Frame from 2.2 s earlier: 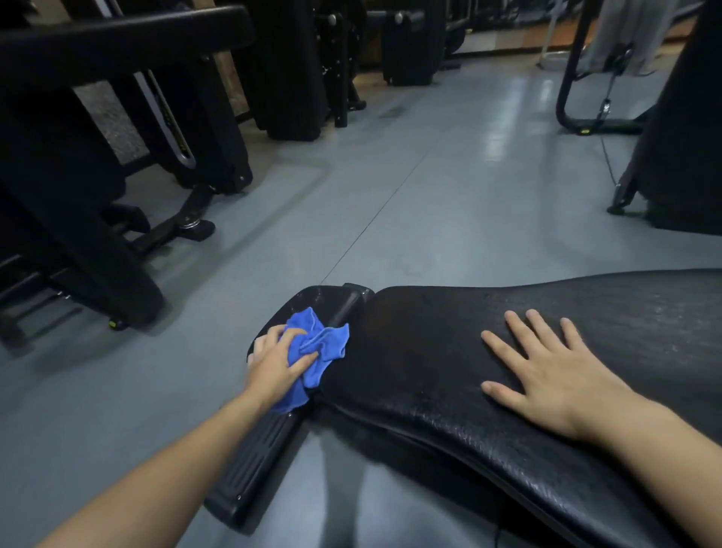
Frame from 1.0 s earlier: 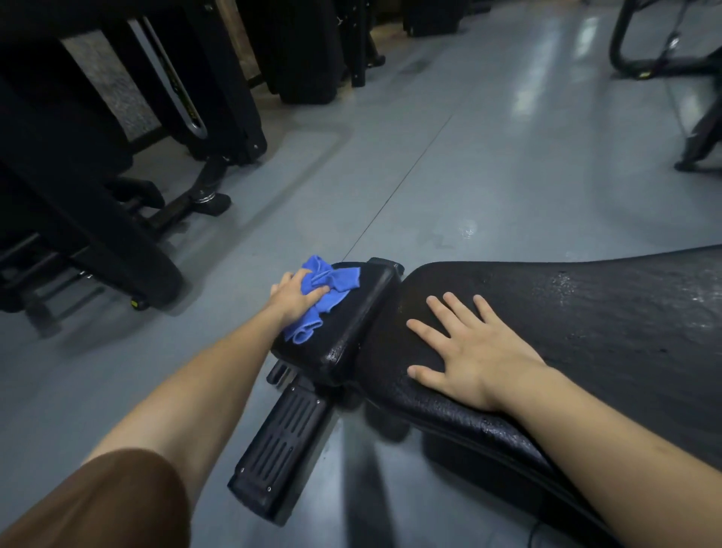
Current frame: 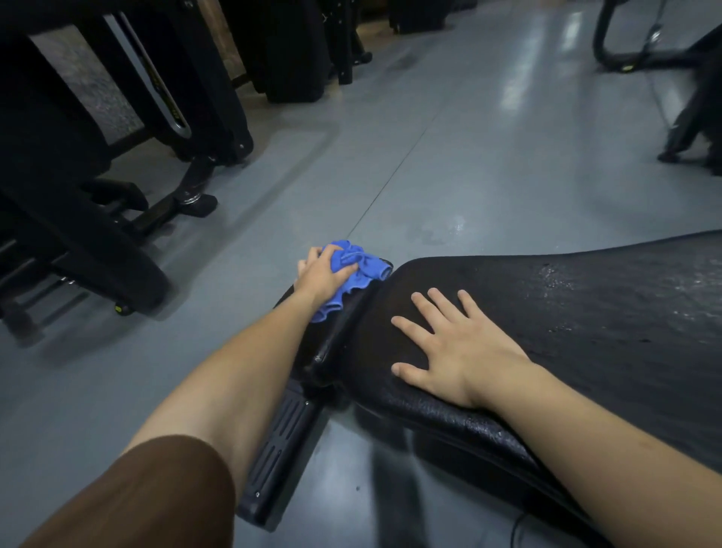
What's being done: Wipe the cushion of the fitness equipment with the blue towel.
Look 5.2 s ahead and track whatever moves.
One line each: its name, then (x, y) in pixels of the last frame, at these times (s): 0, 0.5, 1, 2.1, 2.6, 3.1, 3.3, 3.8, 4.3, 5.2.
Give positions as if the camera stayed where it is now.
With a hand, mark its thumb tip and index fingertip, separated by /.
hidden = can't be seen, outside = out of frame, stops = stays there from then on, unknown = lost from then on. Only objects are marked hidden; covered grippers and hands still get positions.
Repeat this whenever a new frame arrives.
blue towel: (353, 273) (314, 289) (280, 368) hidden hidden hidden hidden outside outside outside
left hand: (355, 266)/(344, 255) (317, 283)/(301, 272) (292, 365)/(279, 359) unknown
right hand: (395, 363)/(396, 311) (393, 363)/(394, 311) (412, 440)/(409, 363) unknown

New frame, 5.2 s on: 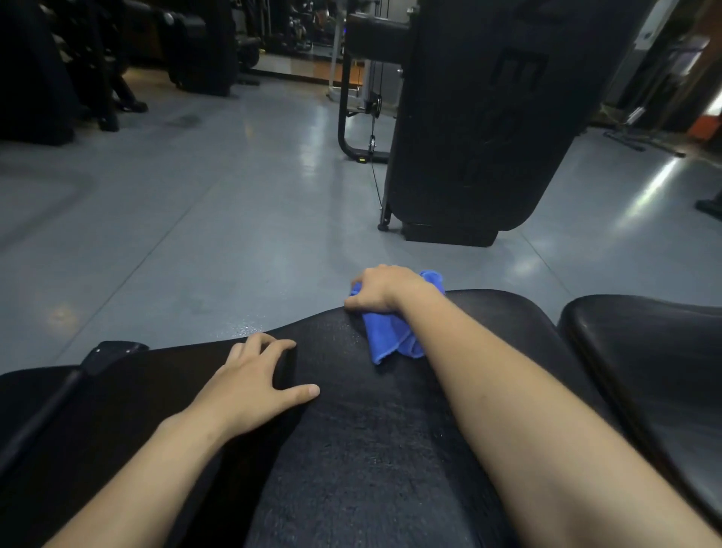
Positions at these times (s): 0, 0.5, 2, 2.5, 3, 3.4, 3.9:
blue towel: (395, 321) (275, 349) (333, 326) (453, 306) (529, 345) (587, 426) outside
left hand: (320, 386)/(297, 339) (248, 403)/(198, 368) (277, 370)/(274, 341) (375, 372)/(351, 351) (428, 409)/(400, 375) (452, 434)/(418, 388) (468, 462)/(422, 402)
right hand: (349, 304)/(358, 305) (221, 340)/(237, 341) (305, 315)/(318, 315) (438, 283)/(448, 286) (522, 323)/(541, 316) (573, 416)/(586, 398) outside

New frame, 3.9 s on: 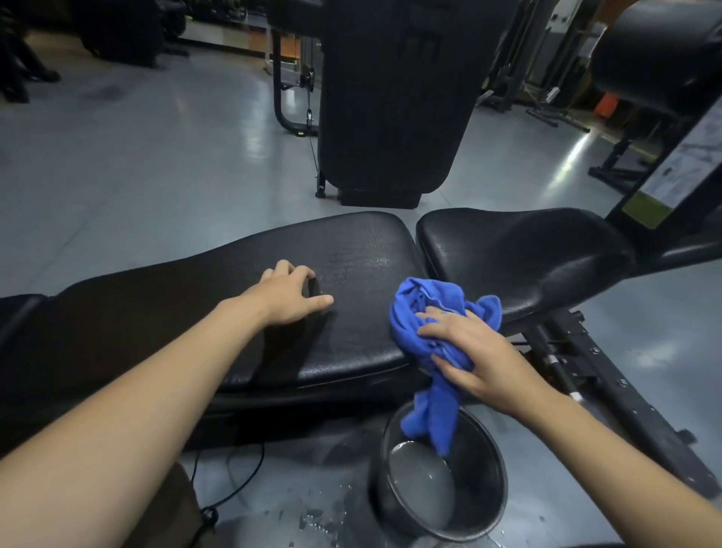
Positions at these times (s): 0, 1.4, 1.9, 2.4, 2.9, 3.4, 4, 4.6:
blue towel: (438, 345) (323, 360) (235, 365) (175, 383) (203, 375) (174, 368) (104, 374) outside
left hand: (332, 296)/(311, 275) (266, 295)/(258, 273) (155, 357)/(157, 332) (149, 425)/(130, 353) (231, 419)/(205, 307) (171, 394)/(168, 315) (105, 398)/(109, 325) outside/(10, 332)
right hand: (431, 353)/(421, 330) (298, 361)/(285, 332) (212, 379)/(201, 348) (149, 435)/(136, 319) (236, 400)/(225, 288) (201, 418)/(197, 311) (135, 392)/(162, 314) (88, 393)/(111, 315)

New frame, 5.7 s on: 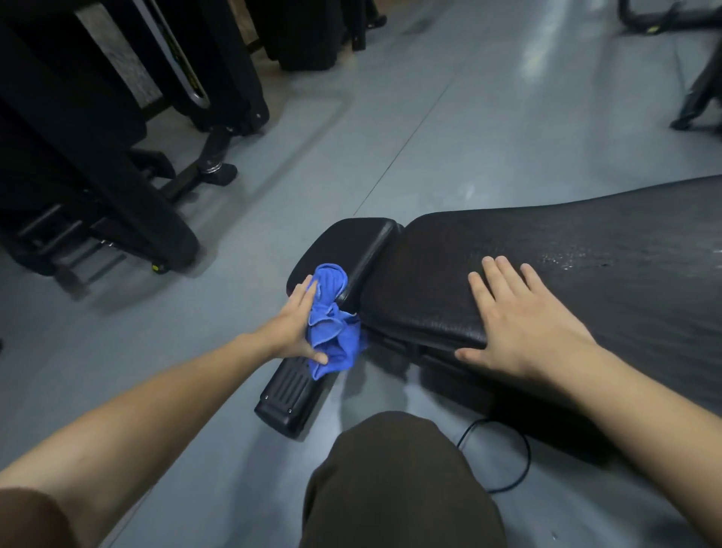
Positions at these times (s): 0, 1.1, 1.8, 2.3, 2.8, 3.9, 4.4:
blue towel: (332, 321) (309, 309) (313, 300) (311, 294) (313, 263) (369, 228) (364, 253)
left hand: (328, 358)/(310, 277) (299, 318)/(289, 287) (312, 293)/(300, 272) (327, 270)/(287, 250) (352, 240)/(324, 219) (391, 241)/(403, 207) (355, 287)/(385, 239)
right hand: (452, 344)/(476, 264) (459, 348)/(490, 282) (459, 347)/(492, 284) (460, 349)/(491, 284) (461, 349)/(488, 280) (433, 313)/(458, 256) (436, 319)/(460, 262)

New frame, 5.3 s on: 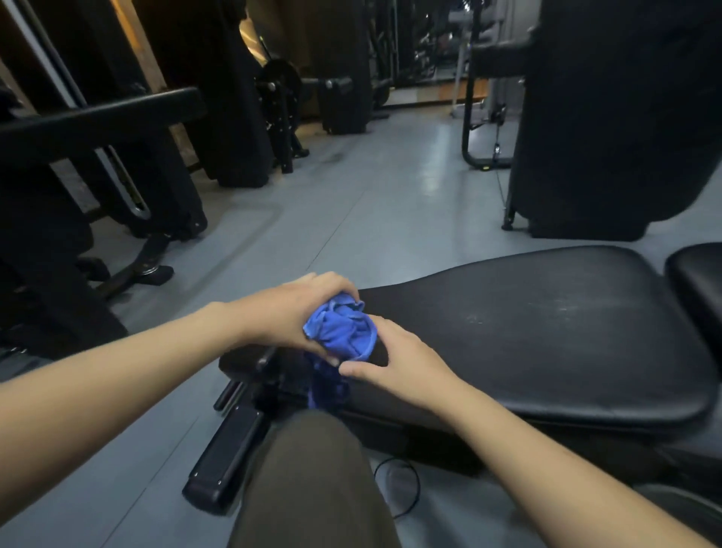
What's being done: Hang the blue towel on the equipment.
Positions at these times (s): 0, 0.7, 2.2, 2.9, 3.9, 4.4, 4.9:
blue towel: (338, 337) (662, 336) hidden outside outside outside outside
left hand: (342, 357)/(358, 301) (695, 294)/outside unknown
right hand: (337, 368)/(347, 318) outside unknown

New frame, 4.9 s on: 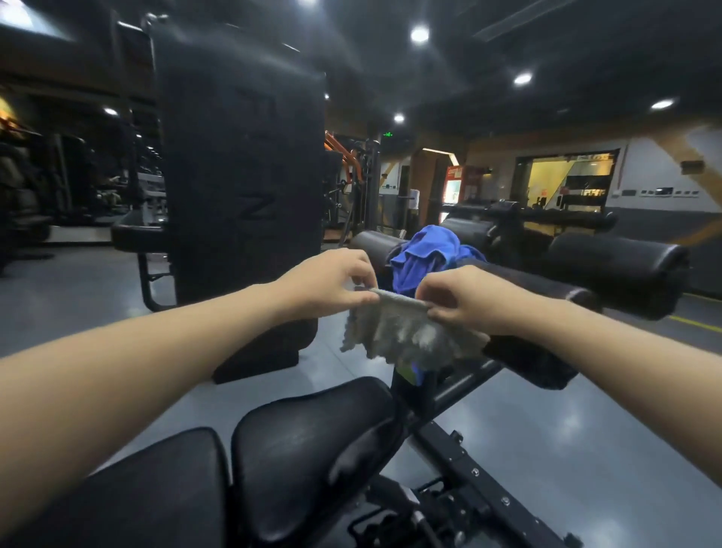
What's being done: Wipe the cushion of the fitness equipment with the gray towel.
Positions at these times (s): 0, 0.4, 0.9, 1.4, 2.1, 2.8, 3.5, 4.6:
gray towel with zigzag edges: (411, 330) (308, 448) (288, 496) (290, 470) (276, 463) (268, 456) (318, 490) (327, 469)
left hand: (381, 297)/(375, 297) (276, 401)/(265, 401) (251, 456)/(242, 462) (218, 474)/(222, 456) (182, 510)/(195, 482) stops
right hand: (428, 313)/(420, 307) (353, 416)/(351, 414) (320, 453)/(322, 449) (286, 485)/(276, 460) (243, 479)/(233, 452) (229, 463)/(230, 433) outside/(292, 473) (316, 482)/(311, 446)

